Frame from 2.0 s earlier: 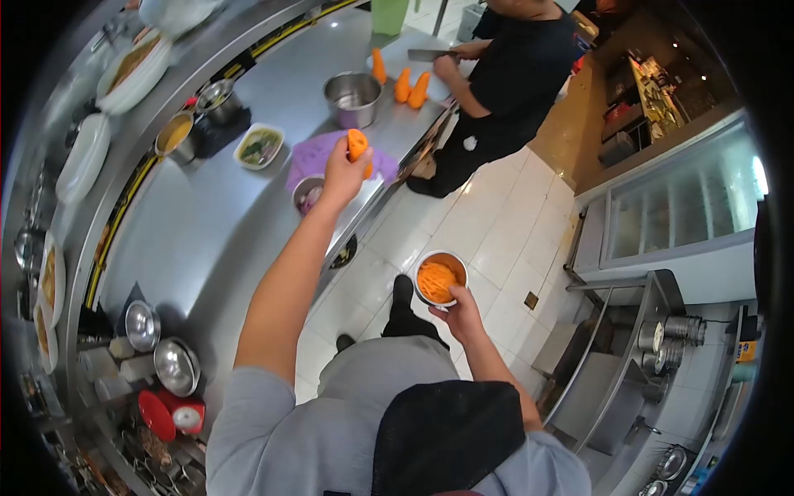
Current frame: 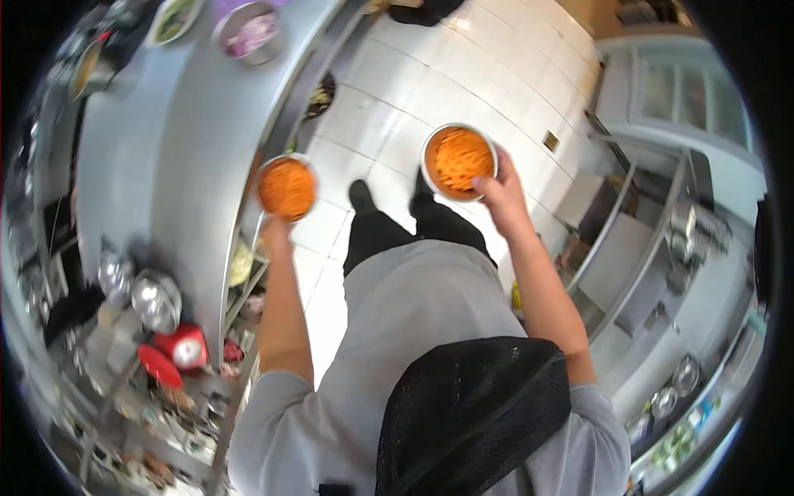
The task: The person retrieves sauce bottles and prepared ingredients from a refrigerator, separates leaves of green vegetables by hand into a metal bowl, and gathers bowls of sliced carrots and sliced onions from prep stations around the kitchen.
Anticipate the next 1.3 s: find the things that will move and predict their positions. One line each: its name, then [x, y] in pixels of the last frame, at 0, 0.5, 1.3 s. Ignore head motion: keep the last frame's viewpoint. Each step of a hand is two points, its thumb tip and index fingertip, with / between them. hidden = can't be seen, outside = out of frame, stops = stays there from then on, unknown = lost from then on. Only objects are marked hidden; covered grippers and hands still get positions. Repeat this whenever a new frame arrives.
small steel cup for shredded carrots: [459, 161] [520, 117] [595, 104]
larger steel bowl of shredded carrots: [287, 187] [448, 109] [496, 105]
left hand: [277, 209]/[280, 212] [409, 112]/[406, 113] [451, 96]/[447, 112]
right hand: [477, 178]/[481, 143] [532, 155]/[577, 90] [588, 150]/[649, 96]

